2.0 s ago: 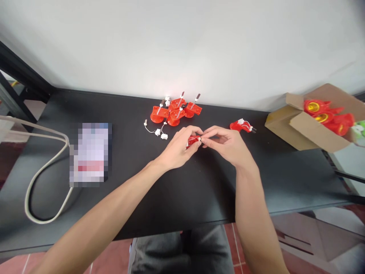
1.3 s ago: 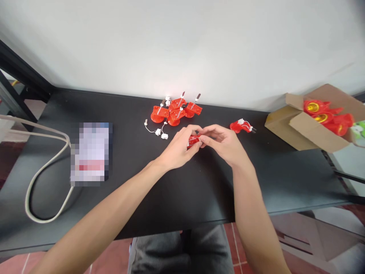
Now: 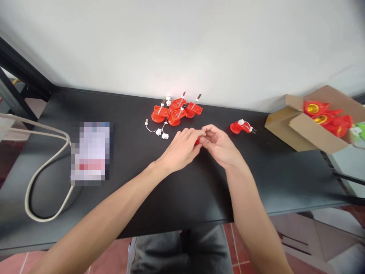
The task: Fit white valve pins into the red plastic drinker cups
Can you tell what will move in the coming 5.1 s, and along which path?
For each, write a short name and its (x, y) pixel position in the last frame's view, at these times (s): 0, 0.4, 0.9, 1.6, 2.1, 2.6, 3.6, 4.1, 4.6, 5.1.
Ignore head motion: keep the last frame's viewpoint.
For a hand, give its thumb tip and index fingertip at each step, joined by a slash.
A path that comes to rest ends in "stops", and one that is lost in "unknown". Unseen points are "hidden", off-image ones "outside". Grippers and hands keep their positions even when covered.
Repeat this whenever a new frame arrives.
red plastic drinker cup: (197, 142) (195, 141) (196, 142) (208, 125) stops
red plastic drinker cup: (176, 117) (176, 117) (176, 117) (176, 117) (176, 117) (175, 116) (184, 124) (185, 127) (184, 130) (184, 131)
left hand: (199, 145)/(204, 141) (198, 145)/(202, 134) (199, 146)/(203, 136) (188, 134)/(193, 124) (178, 129)/(176, 116) (176, 128)/(174, 113) (175, 130)/(179, 115) (180, 131)/(188, 125) (182, 134)/(188, 118) (184, 136)/(189, 124)
right hand: (196, 138)/(201, 136) (203, 133)/(200, 132) (199, 140)/(197, 135) (218, 120)/(220, 117) (214, 119)/(215, 114) (179, 125)/(177, 107) unknown

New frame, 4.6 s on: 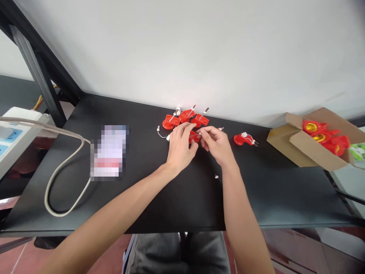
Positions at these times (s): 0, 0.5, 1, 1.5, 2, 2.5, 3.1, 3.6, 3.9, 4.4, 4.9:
red plastic drinker cup: (194, 138) (194, 138) (195, 137) (195, 140) (195, 140) (194, 140) (206, 154) (202, 151) (206, 148) (202, 148) (198, 143)
white valve with tethered ring: (177, 140) (177, 140) (177, 140) (177, 140) (177, 140) (177, 140) (177, 140) (185, 137) (189, 134) (216, 124) (225, 124)
left hand: (190, 141)/(197, 127) (192, 143)/(198, 132) (195, 143)/(200, 131) (198, 145)/(200, 135) (198, 143)/(200, 136) (199, 141)/(199, 135) (213, 159)/(214, 156) (212, 153)/(208, 146) (211, 157)/(213, 143) (205, 151)/(208, 142) (191, 146)/(204, 138)
right hand: (200, 130)/(197, 135) (202, 132)/(200, 135) (201, 135)/(201, 138) (199, 140)/(203, 144) (198, 139)/(202, 139) (200, 138)/(203, 139) (199, 133)/(197, 135) unknown

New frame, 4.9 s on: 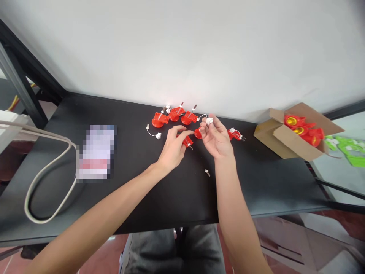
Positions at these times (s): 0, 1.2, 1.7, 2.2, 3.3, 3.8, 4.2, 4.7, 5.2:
white valve with tethered ring: (209, 120) (195, 126) (192, 128) (185, 132) stops
left hand: (181, 144)/(193, 136) (182, 143)/(186, 127) (182, 144)/(187, 128) (182, 145)/(187, 128) (181, 145)/(187, 128) (181, 144)/(187, 129) (181, 143)/(187, 130) (181, 143)/(187, 132) (181, 144)/(191, 130)
right hand: (208, 123)/(207, 117) (198, 124)/(196, 125) (194, 126)/(191, 125) (186, 130)/(184, 130) (185, 131)/(185, 129) (184, 132)/(185, 130) (184, 131)/(183, 131) (183, 130)/(182, 132) (186, 129)/(185, 130)

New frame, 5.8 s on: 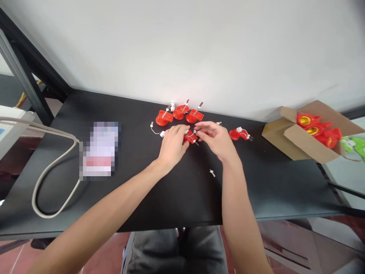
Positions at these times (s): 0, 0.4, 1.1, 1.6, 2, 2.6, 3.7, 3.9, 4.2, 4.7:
left hand: (185, 140)/(189, 130) (185, 143)/(195, 127) (186, 144)/(193, 129) (195, 143)/(200, 132) (194, 140)/(196, 129) (195, 138)/(196, 130) (193, 138)/(197, 131) (193, 139)/(196, 134) stops
right hand: (197, 134)/(195, 127) (194, 134)/(190, 133) (196, 129)/(193, 132) (196, 128)/(195, 138) (201, 128)/(200, 132) (198, 132)/(199, 134) (195, 135)/(194, 136) stops

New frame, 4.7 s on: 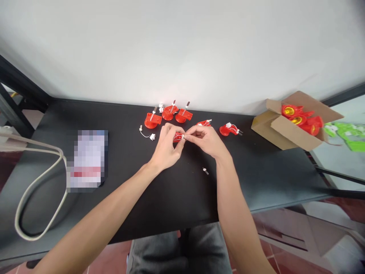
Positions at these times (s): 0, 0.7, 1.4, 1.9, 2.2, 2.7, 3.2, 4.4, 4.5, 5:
right hand: (182, 138)/(184, 139) (185, 138)/(186, 137) (185, 138)/(186, 138) (185, 138)/(183, 134) (183, 139)/(181, 135) (180, 137)/(184, 135) (186, 132)/(186, 133) (186, 135)/(185, 136) stops

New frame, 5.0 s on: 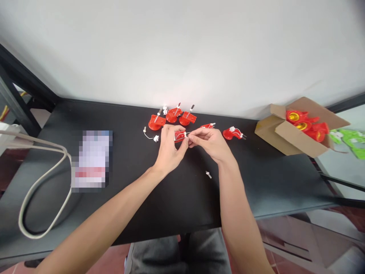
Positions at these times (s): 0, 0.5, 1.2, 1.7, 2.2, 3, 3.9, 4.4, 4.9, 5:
red plastic drinker cup: (180, 137) (181, 138) (181, 138) (182, 139) (182, 139) (183, 140) (184, 141) stops
left hand: (186, 139)/(184, 133) (187, 141)/(187, 135) (189, 140)/(186, 133) (188, 141)/(187, 134) (189, 141)/(188, 135) (190, 142)/(188, 136) (191, 144)/(190, 138) (191, 144)/(190, 139) stops

